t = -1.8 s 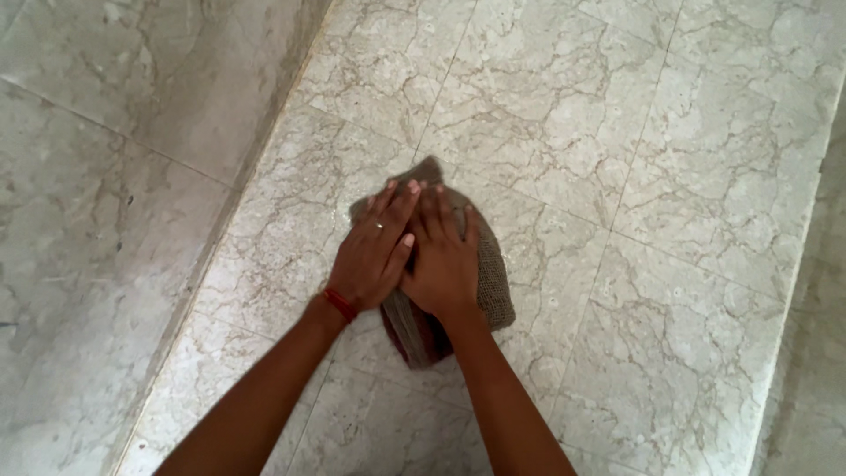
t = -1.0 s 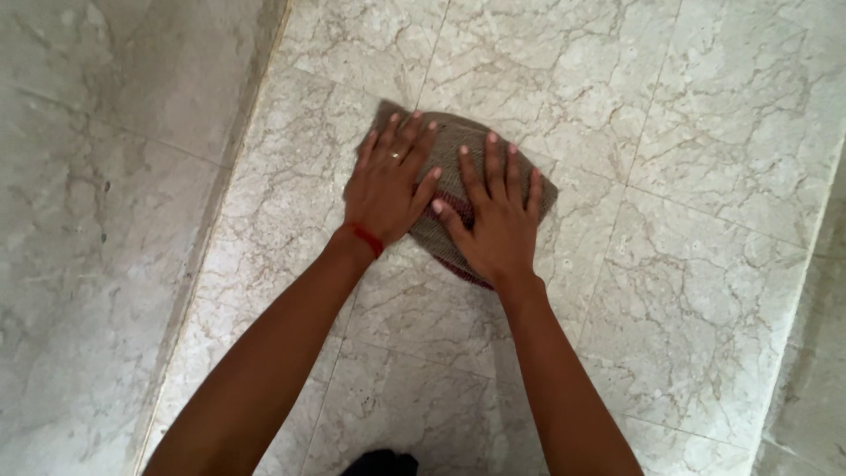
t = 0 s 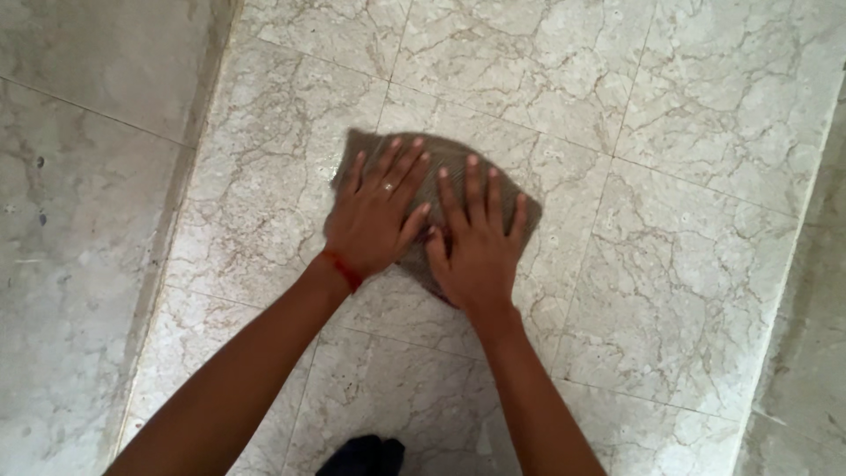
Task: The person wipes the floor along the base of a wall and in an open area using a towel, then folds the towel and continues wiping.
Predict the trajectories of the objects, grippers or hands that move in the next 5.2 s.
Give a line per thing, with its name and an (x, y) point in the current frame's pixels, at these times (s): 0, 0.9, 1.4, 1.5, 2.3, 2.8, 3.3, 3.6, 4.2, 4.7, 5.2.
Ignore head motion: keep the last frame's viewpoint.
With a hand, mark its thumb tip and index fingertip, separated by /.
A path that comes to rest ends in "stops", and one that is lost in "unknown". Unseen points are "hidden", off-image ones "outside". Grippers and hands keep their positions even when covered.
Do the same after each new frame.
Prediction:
brown towel with maroon stripe: (435, 214) (431, 290) (505, 207) (512, 228) (488, 190) (444, 277) (469, 209) (485, 262) (475, 226) (487, 274) (499, 201)
left hand: (428, 206)/(427, 156) (414, 288)/(423, 246) (498, 199)/(512, 156) (505, 227)/(519, 182) (490, 186)/(492, 145) (449, 268)/(443, 225) (478, 191)/(473, 149) (497, 256)/(501, 211) (447, 253)/(441, 202) (466, 327)/(452, 270) (464, 252)/(464, 200)
right hand: (436, 226)/(446, 172) (426, 305)/(435, 263) (511, 215)/(529, 172) (518, 240)/(537, 199) (509, 194)/(527, 147) (456, 282)/(484, 242) (484, 195)/(516, 161) (493, 269)/(536, 238) (451, 192)/(459, 152) (457, 257)/(473, 212) (474, 173)/(488, 137)

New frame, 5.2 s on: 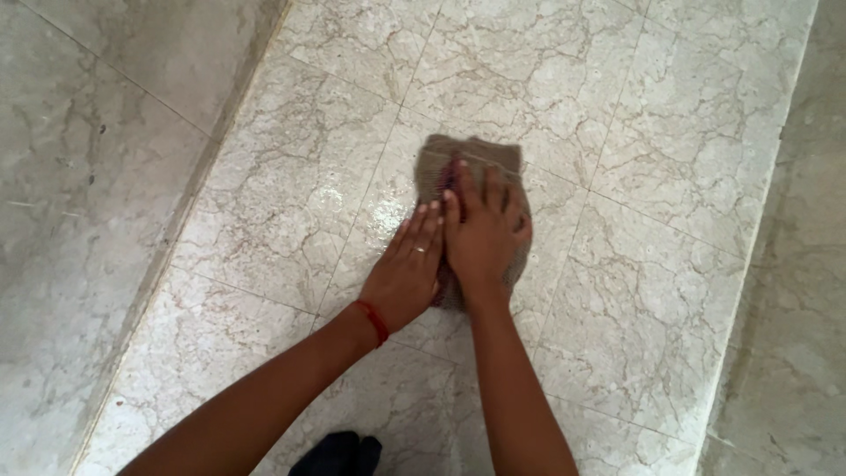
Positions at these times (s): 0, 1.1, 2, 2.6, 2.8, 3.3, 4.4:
brown towel with maroon stripe: (469, 225) (488, 227) (444, 198) (439, 195) (441, 189) (461, 221) (437, 223)
left hand: (432, 270)/(437, 221) (466, 271)/(466, 215) (434, 243)/(418, 196) (454, 267)/(422, 214) (449, 258)/(423, 203) (448, 283)/(436, 217) (435, 294)/(412, 234)
right hand: (449, 198)/(464, 166) (488, 192)/(509, 159) (420, 166)/(432, 123) (395, 168)/(390, 140) (403, 157)/(395, 131) (433, 170)/(460, 140) (408, 173)/(410, 144)

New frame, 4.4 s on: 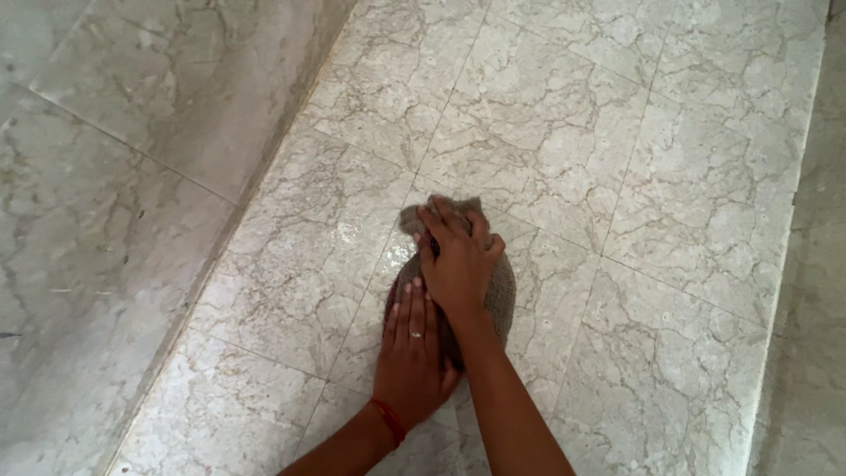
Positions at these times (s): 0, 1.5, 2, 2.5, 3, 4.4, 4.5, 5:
brown towel with maroon stripe: (451, 284) (470, 276) (495, 295) (508, 303) (516, 296) (513, 335) (509, 329) (531, 334)
left hand: (448, 354)/(426, 294) (456, 343)/(441, 285) (468, 356)/(464, 290) (472, 355)/(479, 288) (484, 355)/(485, 288) (510, 368)/(492, 308) (511, 367)/(491, 307) (524, 370)/(517, 306)
right hand: (423, 236)/(426, 210) (448, 223)/(462, 197) (489, 242)/(506, 221) (511, 245)/(533, 226) (507, 239)/(525, 216) (517, 283)/(539, 254) (514, 276)/(533, 246) (553, 289)/(582, 269)

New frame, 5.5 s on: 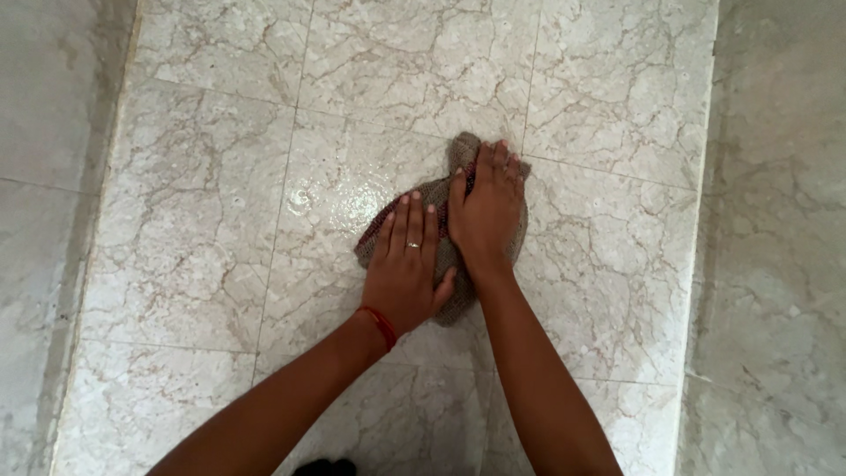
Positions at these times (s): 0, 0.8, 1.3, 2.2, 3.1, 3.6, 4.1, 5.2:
brown towel with maroon stripe: (449, 231) (434, 283) (453, 287) (327, 301) (390, 255) (398, 273) (341, 241) (337, 265)
left hand: (451, 269)/(428, 209) (406, 282)/(431, 238) (457, 307)/(455, 249) (324, 319)/(304, 260) (401, 326)/(377, 271) (399, 347)/(375, 283) (377, 334)/(339, 278) (371, 353)/(333, 294)
right hand: (462, 173)/(488, 146) (451, 275)/(501, 258) (481, 296)/(507, 266) (354, 310)/(377, 270) (355, 208)/(383, 167) (378, 226)/(412, 188) (288, 223)/(281, 184) (286, 252)/(273, 232)

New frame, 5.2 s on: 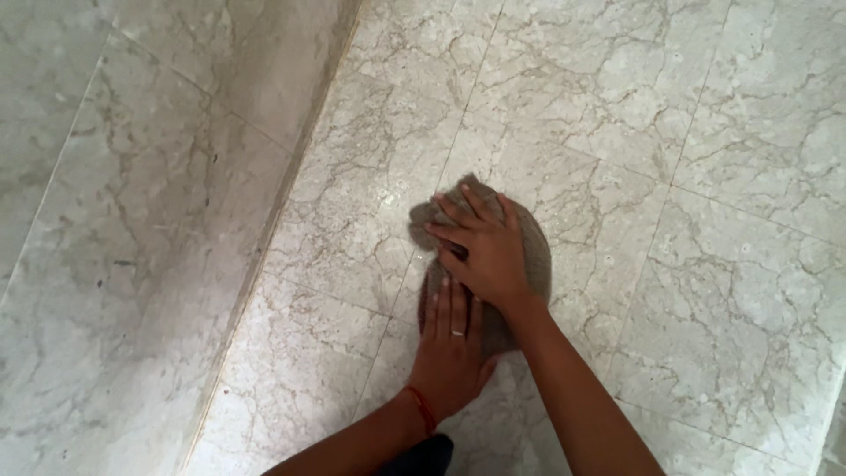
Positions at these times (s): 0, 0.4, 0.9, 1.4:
brown towel with maroon stripe: (484, 267) (525, 270) (471, 250) (519, 243)
left hand: (502, 357)/(475, 294) (524, 356)/(509, 292) (494, 340)/(470, 281) (516, 328)/(503, 259)
right hand: (442, 248)/(433, 228) (491, 223)/(494, 197) (420, 232)/(407, 208) (488, 197)/(490, 170)

